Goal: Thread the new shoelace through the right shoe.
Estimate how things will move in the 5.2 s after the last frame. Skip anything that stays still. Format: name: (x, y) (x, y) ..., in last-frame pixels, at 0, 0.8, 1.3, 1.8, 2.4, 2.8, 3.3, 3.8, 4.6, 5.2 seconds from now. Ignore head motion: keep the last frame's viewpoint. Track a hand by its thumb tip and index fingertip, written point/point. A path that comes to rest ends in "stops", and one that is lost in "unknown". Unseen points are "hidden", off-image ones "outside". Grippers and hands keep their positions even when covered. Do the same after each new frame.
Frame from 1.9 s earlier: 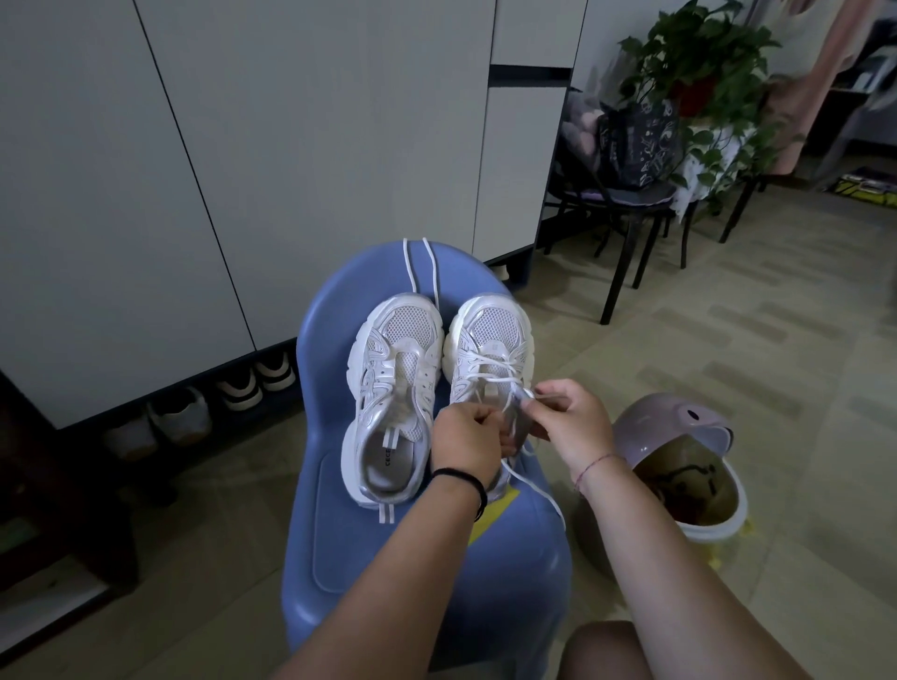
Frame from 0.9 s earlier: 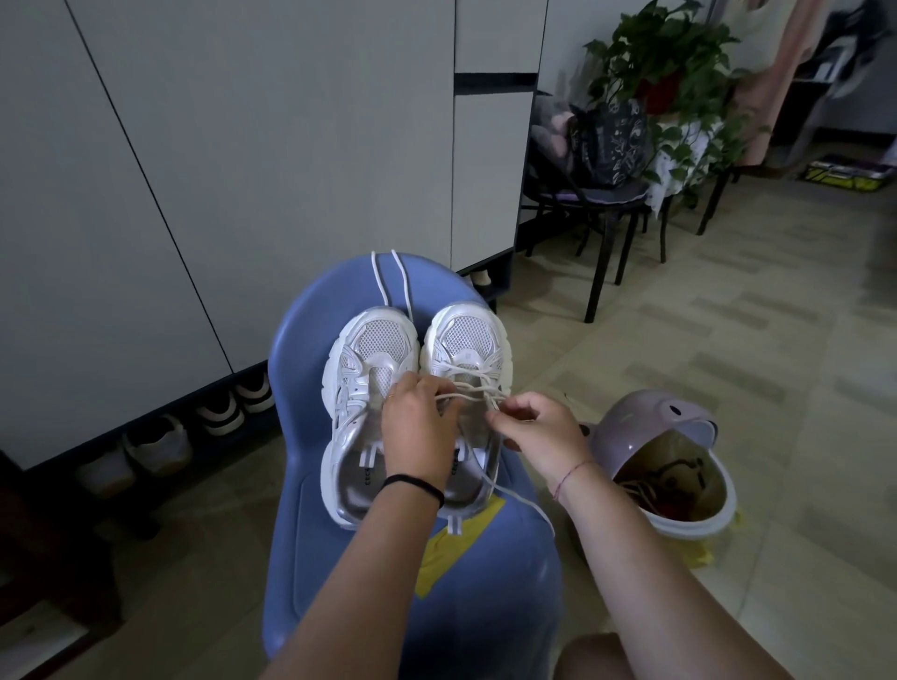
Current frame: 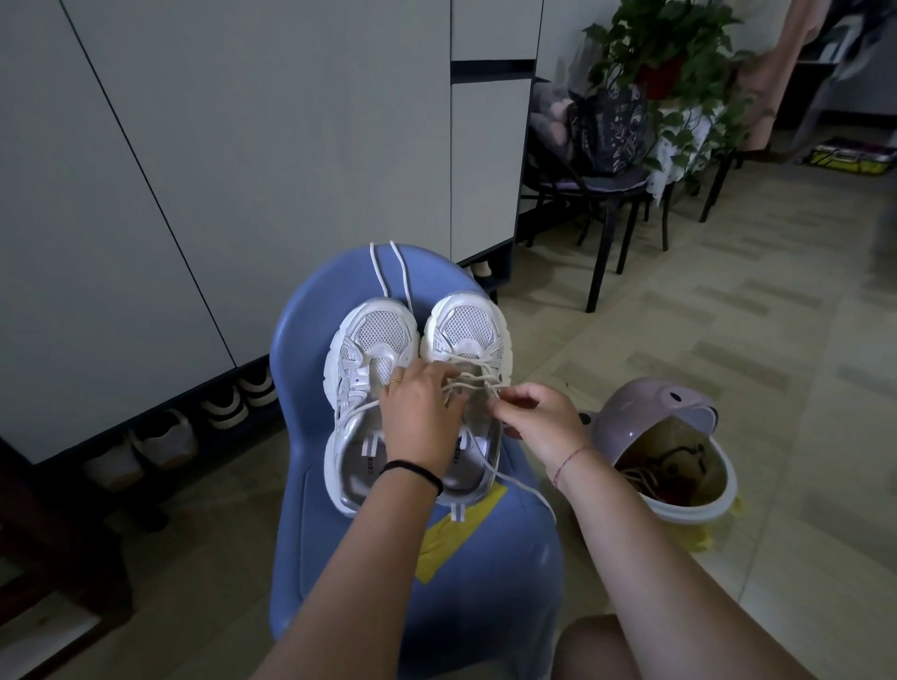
white shoelace: (471, 383) (449, 377) (472, 380) (453, 379) (467, 381) (468, 391) (462, 373) (476, 392) (475, 394) (483, 394)
left hand: (465, 388)/(457, 373) (379, 366)/(366, 360) (460, 386)/(451, 374) (398, 371)/(393, 377) (456, 397)/(451, 409) (443, 399)/(448, 417) (455, 396)/(453, 426) (437, 387)/(450, 401) (471, 390)/(470, 421) (463, 412)/(477, 418)
right hand: (486, 400)/(491, 395) (479, 399)/(488, 397) (484, 402)/(490, 396) (481, 398)/(492, 396) (490, 382)/(495, 371) (485, 377)/(483, 379) (448, 379)/(442, 400) (515, 357)/(510, 370) (478, 393)/(475, 403) (473, 402)/(489, 402)

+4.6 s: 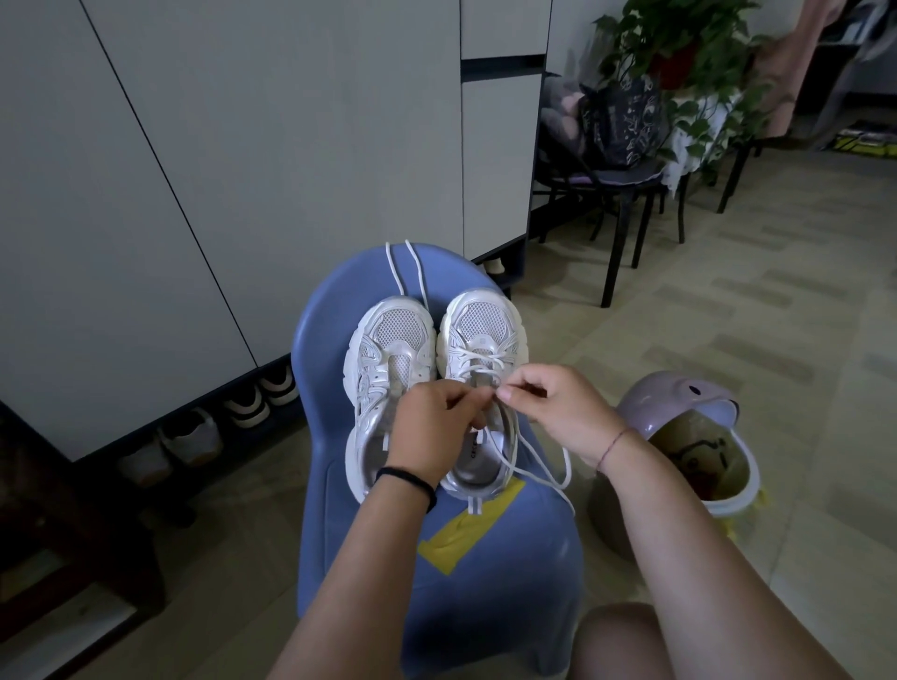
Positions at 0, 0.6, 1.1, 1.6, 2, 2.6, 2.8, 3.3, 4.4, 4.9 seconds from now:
white shoelace: (492, 388) (500, 389) (502, 388) (497, 375) (488, 375) (480, 374) (480, 374) (483, 371) (471, 375) (471, 371)
left hand: (488, 385)/(488, 415) (480, 407)/(494, 413) (477, 378)/(513, 383) (461, 379)/(489, 378) (448, 377)/(485, 375) (452, 380)/(488, 376) (455, 381)/(489, 381) (461, 383)/(493, 383) (452, 386)/(499, 386) (451, 388)/(487, 393)
right hand: (496, 388)/(492, 398) (490, 397)/(506, 397) (496, 401)/(505, 402) (526, 365)/(516, 379) (502, 375)/(500, 379) (487, 376)/(484, 379) (491, 373)/(486, 375) (498, 369)/(494, 387) (478, 370)/(472, 380) (473, 347)/(482, 355)

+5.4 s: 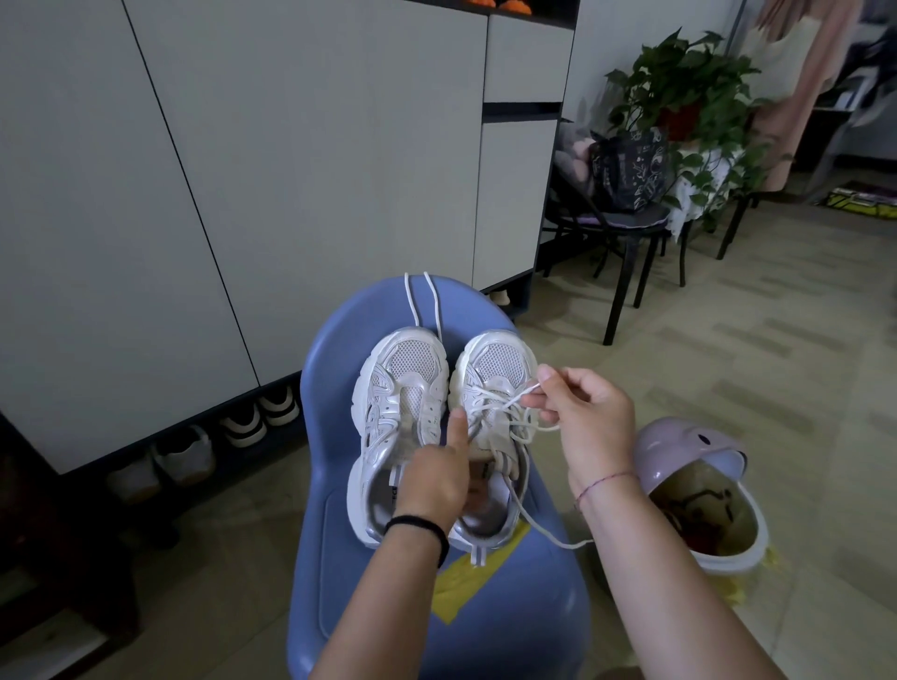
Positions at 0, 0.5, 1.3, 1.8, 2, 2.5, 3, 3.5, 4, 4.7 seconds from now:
white shoelace: (505, 407) (496, 405) (475, 421) (486, 414) (480, 415) (481, 417) (483, 416) (491, 422) stops
left hand: (456, 409)/(475, 467) (490, 410)/(492, 404) (323, 396)/(281, 402) (466, 416)/(463, 410) (448, 407)/(453, 414) (403, 393)/(388, 380) (477, 422)/(471, 452) (474, 441)/(479, 475) (499, 445)/(528, 487) (503, 427)/(524, 434)
right hand: (543, 367)/(539, 376) (507, 379)/(503, 390) (491, 450)/(514, 450) (492, 445)/(513, 447) (493, 445)/(512, 448) (494, 446)/(515, 449) (496, 444)/(515, 453) (497, 486)/(512, 527) (500, 455)/(513, 487) (519, 436)/(511, 458)

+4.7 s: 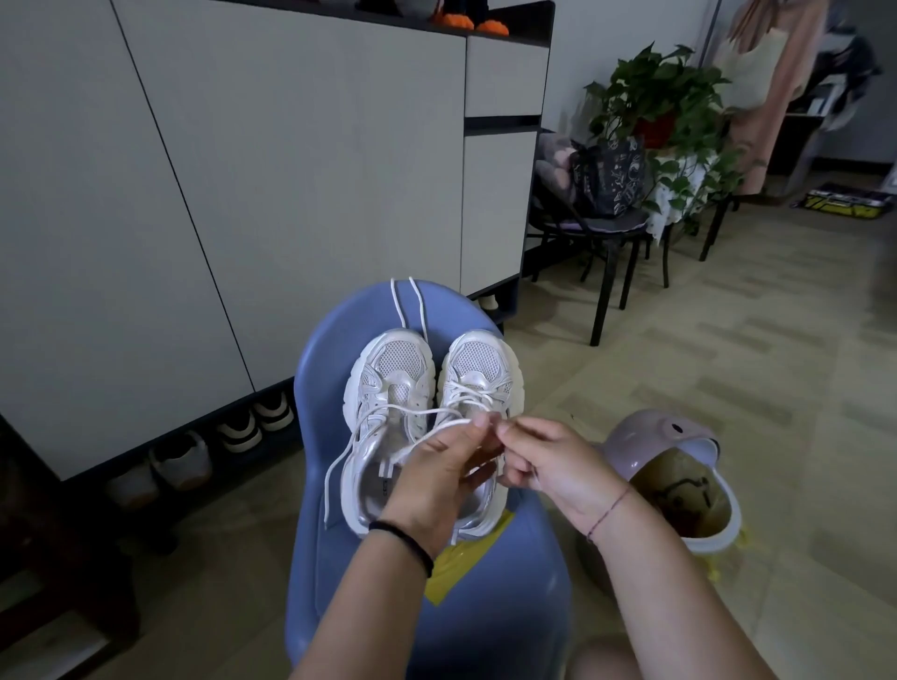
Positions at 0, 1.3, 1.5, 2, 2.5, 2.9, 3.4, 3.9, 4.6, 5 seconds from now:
white mesh sneaker: (476, 428) (475, 429) (476, 431) (478, 433) (490, 434) (511, 418) (509, 402) (507, 400) (492, 400) (508, 413)
white shoelace: (468, 414) (454, 410) (456, 415) (468, 417) (468, 418) (483, 406) (487, 391) (484, 391) (468, 390) (491, 395)
left hand: (480, 414)/(501, 421) (427, 425)/(425, 414) (435, 427)/(435, 421) (453, 432)/(454, 427) (453, 432)/(455, 428) (469, 414)/(474, 413) (487, 405)/(489, 417) (483, 402)/(490, 415) (461, 392)/(460, 436) (497, 401)/(504, 418)
right hand: (496, 424)/(489, 444) (465, 434)/(452, 462) (489, 426)/(472, 429) (505, 428)/(479, 437) (512, 412)/(471, 414) (527, 410)/(491, 409) (535, 410)/(490, 404) (534, 404)/(490, 397) (504, 397)/(478, 397) (528, 409)/(488, 405)

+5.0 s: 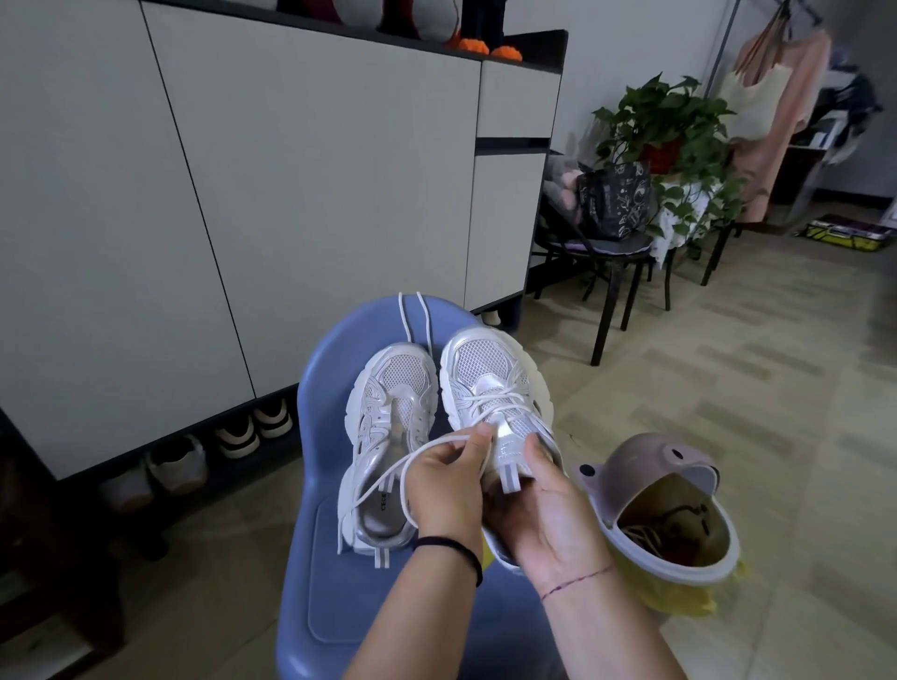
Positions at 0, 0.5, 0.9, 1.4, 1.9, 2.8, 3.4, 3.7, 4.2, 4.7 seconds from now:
white mesh sneaker: (502, 435) (518, 439) (519, 441) (497, 443) (491, 448) (485, 456) (486, 464) (488, 461) stops
white shoelace: (485, 416) (500, 419) (505, 419) (484, 417) (479, 420) (474, 426) (478, 436) (475, 434) (478, 424) (484, 425)
left hand: (492, 422)/(497, 440) (500, 434)/(506, 444) (495, 426)/(487, 427) (472, 438)/(473, 438) (467, 430)/(476, 441) (455, 437)/(457, 438) (460, 452)/(460, 462) (456, 444)/(462, 447) (466, 436)/(470, 437) (475, 438)/(483, 445)
right hand: (521, 431)/(482, 426) (545, 421)/(501, 426) (548, 431)/(514, 423) (521, 436)/(490, 429) (520, 435)/(483, 434) (506, 444)/(473, 440) (505, 452)/(479, 447) (506, 443)/(477, 442) (507, 437)/(474, 434) (519, 437)/(482, 434)

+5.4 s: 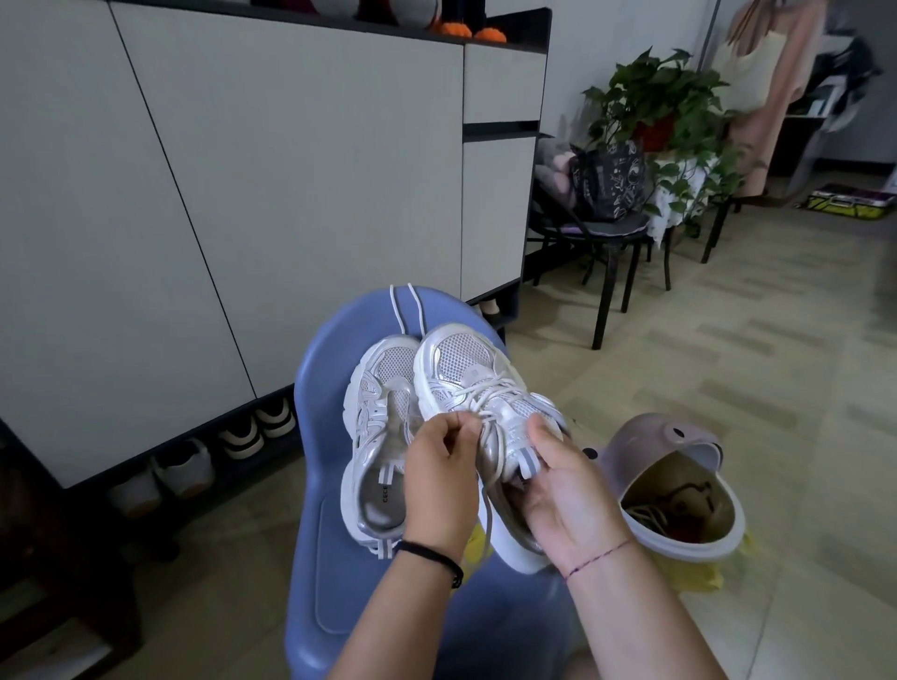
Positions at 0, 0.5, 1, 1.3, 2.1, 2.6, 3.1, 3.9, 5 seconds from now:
white mesh sneaker: (499, 430) (499, 436) (494, 440) (507, 430) (526, 413) (519, 414) (515, 416) (507, 421) (504, 424)
white shoelace: (486, 405) (487, 410) (487, 398) (498, 399) (513, 385) (504, 390) (498, 386) stops
left hand: (473, 412)/(484, 420) (468, 422)/(480, 439) (476, 407)/(487, 419) (486, 411)/(491, 422) (498, 406)/(498, 409) (489, 406)/(486, 414) (483, 402)/(481, 409) (496, 406)/(503, 400) (488, 407)/(495, 414)
right hand: (529, 417)/(493, 412) (519, 422)/(492, 418) (517, 420)/(485, 413) (527, 417)/(496, 413) (543, 405)/(515, 391) (536, 403)/(510, 394) (533, 406)/(507, 396) (530, 411)/(503, 403) (526, 413)/(498, 411)

